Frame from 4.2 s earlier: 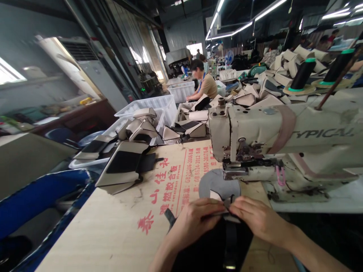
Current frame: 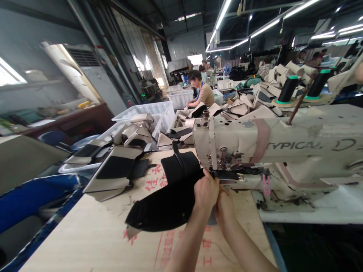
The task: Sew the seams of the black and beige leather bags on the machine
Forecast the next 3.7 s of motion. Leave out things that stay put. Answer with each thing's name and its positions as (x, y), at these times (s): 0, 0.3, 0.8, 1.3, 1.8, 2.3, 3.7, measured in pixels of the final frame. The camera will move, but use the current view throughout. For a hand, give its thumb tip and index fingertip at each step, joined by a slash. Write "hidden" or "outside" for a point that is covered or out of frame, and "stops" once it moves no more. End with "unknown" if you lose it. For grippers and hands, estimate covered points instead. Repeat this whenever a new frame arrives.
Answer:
black and beige leather bag with buckle strap: (173, 193) (171, 199) (174, 201) (175, 199) (174, 196) (174, 192) (176, 193)
left hand: (214, 178)/(206, 172) (205, 177)/(208, 180) (205, 176)/(205, 186) unknown
right hand: (215, 187)/(211, 188) (214, 182)/(208, 182) (214, 179)/(209, 182) (213, 180)/(210, 180) (213, 180)/(210, 179) (213, 180)/(212, 181) unknown

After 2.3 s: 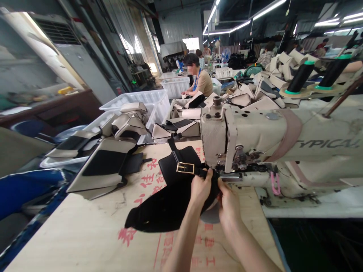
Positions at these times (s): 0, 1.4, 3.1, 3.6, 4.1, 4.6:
black and beige leather bag with buckle strap: (173, 193) (176, 193) (174, 180) (173, 182) (134, 235) (139, 241)
left hand: (210, 172)/(213, 174) (210, 171)/(211, 178) (207, 166)/(209, 165) (197, 165)/(198, 168) (168, 190)/(175, 202) (173, 185)/(183, 196)

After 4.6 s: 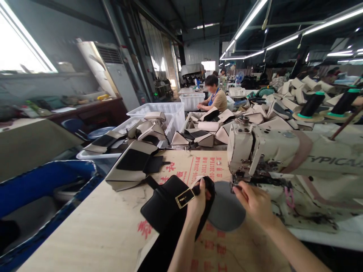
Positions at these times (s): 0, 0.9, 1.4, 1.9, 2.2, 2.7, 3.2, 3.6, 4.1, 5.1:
black and beige leather bag with buckle strap: (173, 219) (183, 182) (172, 222) outside (211, 266) (238, 234) (239, 237) (240, 253) (234, 249) (246, 246)
left hand: (201, 180)/(206, 191) (220, 160)/(222, 164) (193, 248)/(193, 244) unknown
right hand: (236, 191)/(237, 184) (235, 173)/(237, 173) (212, 232)/(207, 225) (183, 235)/(182, 231) (229, 241)/(221, 232) (256, 235)/(256, 246) (259, 231)/(252, 223) (247, 211)/(238, 204) (248, 224)/(237, 212) (255, 224)/(241, 217)

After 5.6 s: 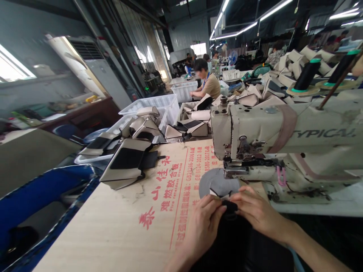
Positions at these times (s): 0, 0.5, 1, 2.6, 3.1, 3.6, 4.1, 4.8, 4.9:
black and beige leather bag with buckle strap: (235, 242) (235, 241) (228, 229) (198, 201) (185, 204) (185, 197) (184, 200) stops
left hand: (223, 209)/(226, 212) (217, 210)/(227, 198) (214, 198)/(224, 195) unknown
right hand: (238, 211)/(230, 210) (232, 208)/(234, 211) (230, 199)/(223, 195) (223, 170)/(220, 170) (226, 173)/(223, 177) (224, 171)/(221, 171) (224, 169)/(221, 168) stops

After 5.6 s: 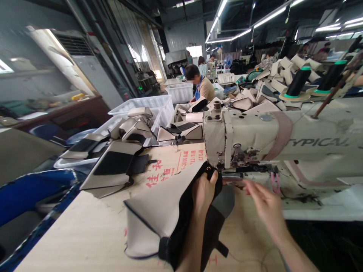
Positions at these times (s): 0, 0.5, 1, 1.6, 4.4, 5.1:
black and beige leather bag with buckle strap: (176, 215) (177, 215) (175, 217) (178, 207) (189, 232) (179, 253)
left hand: (215, 172)/(211, 181) (216, 172)/(212, 181) (217, 173)/(212, 182) (215, 168)/(212, 173) (173, 218)/(182, 208) (170, 236)/(182, 223)
right hand: (250, 187)/(247, 183) (346, 207)/(348, 189) (306, 201)/(301, 194) (221, 175)/(220, 188) unknown

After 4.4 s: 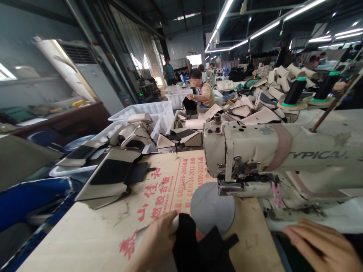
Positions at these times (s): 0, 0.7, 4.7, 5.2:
black and beige leather bag with buckle strap: (190, 248) outside hidden hidden
left hand: (173, 232)/(182, 221) (170, 253)/(182, 238) unknown

